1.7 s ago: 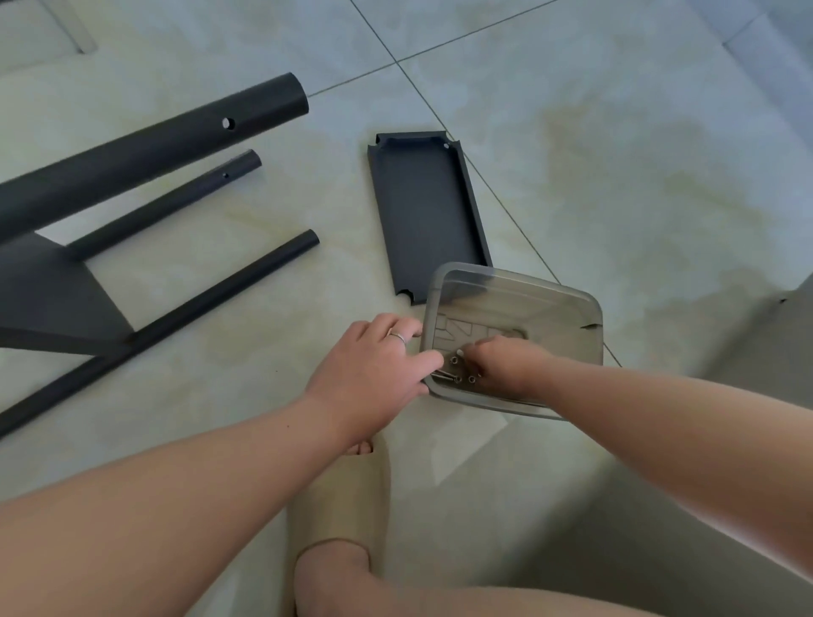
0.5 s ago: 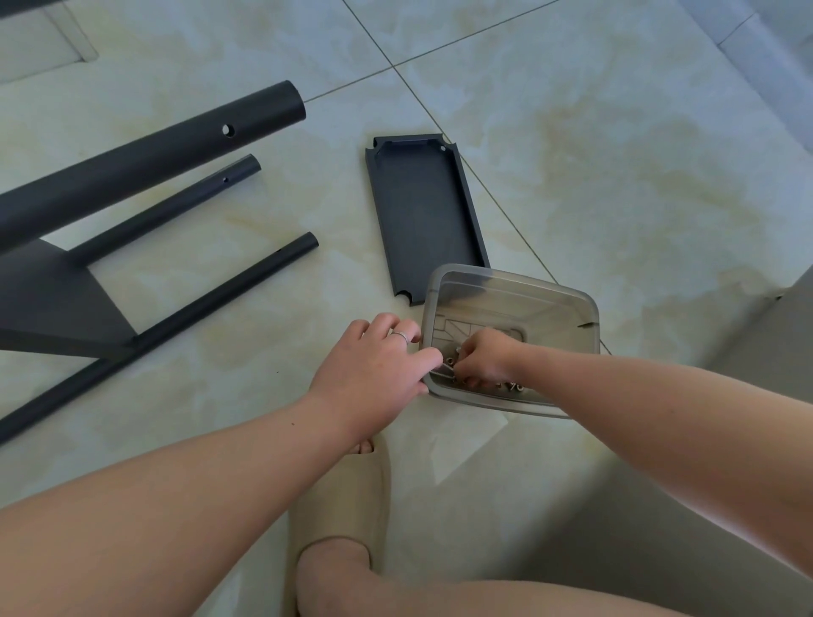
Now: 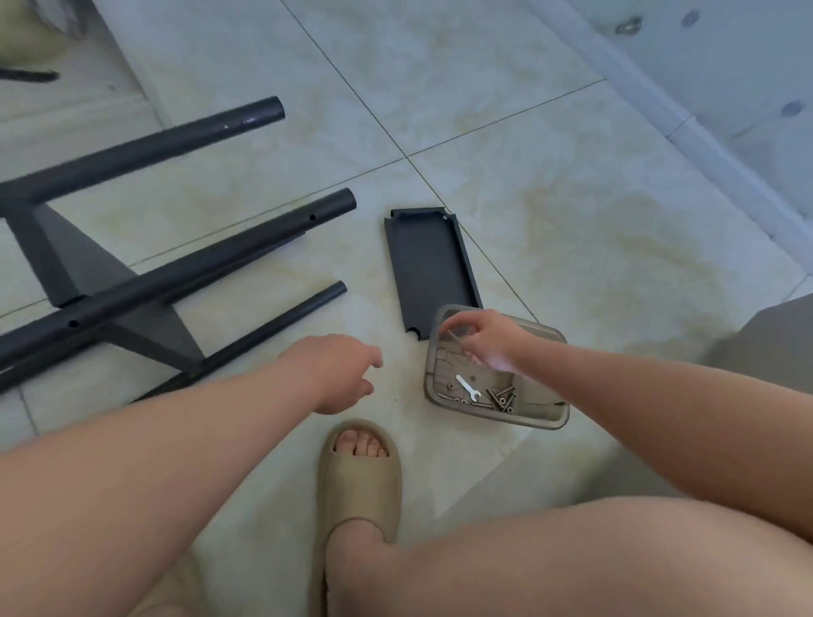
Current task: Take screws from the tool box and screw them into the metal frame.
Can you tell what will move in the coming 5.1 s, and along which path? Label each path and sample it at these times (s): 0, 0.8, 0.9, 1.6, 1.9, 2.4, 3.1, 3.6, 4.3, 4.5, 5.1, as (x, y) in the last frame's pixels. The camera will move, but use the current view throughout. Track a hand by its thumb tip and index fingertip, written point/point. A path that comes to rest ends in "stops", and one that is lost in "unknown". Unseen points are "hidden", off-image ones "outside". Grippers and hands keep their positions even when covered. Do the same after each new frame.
black metal frame: (108, 286) (144, 279) (150, 277) (159, 276) (161, 280) (161, 281) (161, 284) (160, 295) (100, 300) stops
silver screw: (452, 336) (44, 297) (61, 307) (46, 321) (39, 329) (56, 334) (66, 345) stops
left hand: (372, 379)/(382, 356) outside outside (67, 334)/(64, 329) (64, 339)/(69, 328) (42, 354)/(65, 343) (40, 355)/(69, 333) (11, 272)/(8, 293) (407, 328)/(400, 319) (435, 356)/(413, 333) (430, 380)/(428, 376)
right hand: (472, 345)/(440, 334) (89, 285)/(70, 288) (101, 293)/(89, 298) (89, 313)/(80, 313) (82, 325)/(66, 330) (75, 332)/(74, 338) (75, 335)/(90, 313) (77, 329)/(114, 299) (483, 353)/(480, 360) (476, 371)/(470, 370) (454, 388)/(448, 385)

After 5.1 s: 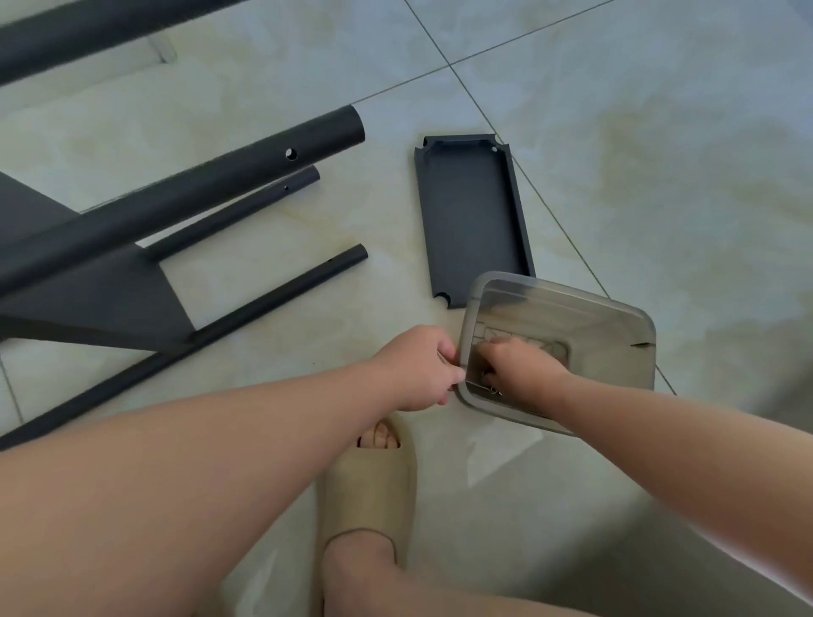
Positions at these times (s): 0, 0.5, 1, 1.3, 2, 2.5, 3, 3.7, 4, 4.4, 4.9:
black metal frame: (89, 261) (89, 261) (89, 261) (89, 261) (146, 241) (185, 280) (177, 299) stops
left hand: (459, 371)/(457, 368) (377, 340)/(376, 353) outside outside outside outside outside outside/(8, 348) outside/(1, 377) outside/(17, 389) outside/(6, 415)
right hand: (490, 375)/(482, 369) (484, 326)/(481, 323) outside outside outside outside outside outside outside outside outside

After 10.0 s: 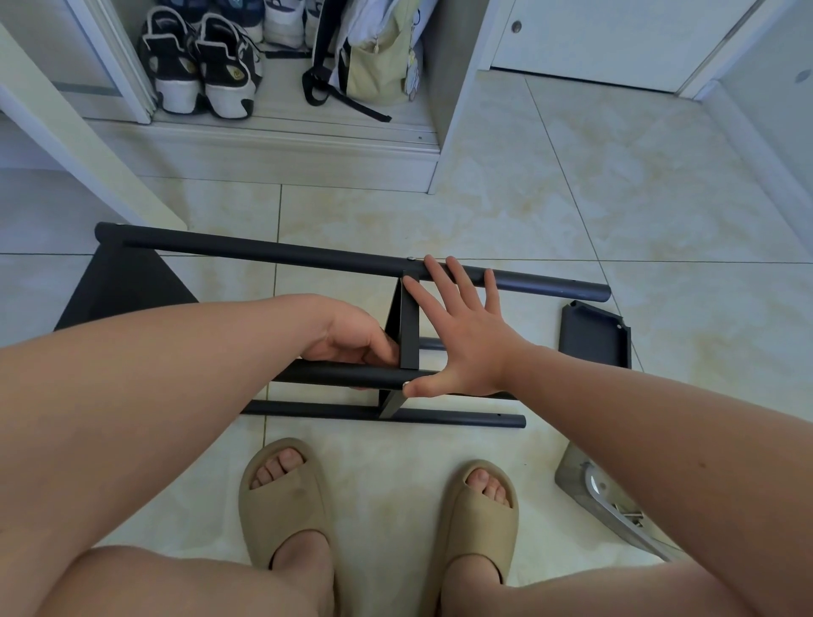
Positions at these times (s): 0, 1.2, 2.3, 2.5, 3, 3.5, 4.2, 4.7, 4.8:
silver screw: (406, 385) (406, 384) (405, 385) (405, 385) (405, 385) (406, 383) (410, 374) (416, 365) (414, 366)
left hand: (394, 370)/(406, 381) (395, 367)/(405, 377) (395, 368)/(408, 377) (403, 367)/(406, 377) (400, 366)/(407, 376) (400, 364)/(408, 375) (399, 359)/(409, 368) (405, 347)/(411, 354) (409, 350)/(412, 360)
right hand: (400, 387)/(406, 274) (400, 386)/(406, 274) (400, 387)/(406, 275) (400, 387)/(406, 275) (401, 388)/(406, 275) (401, 385)/(406, 274) (404, 376)/(408, 267) (409, 367)/(409, 259) (408, 368)/(408, 261)

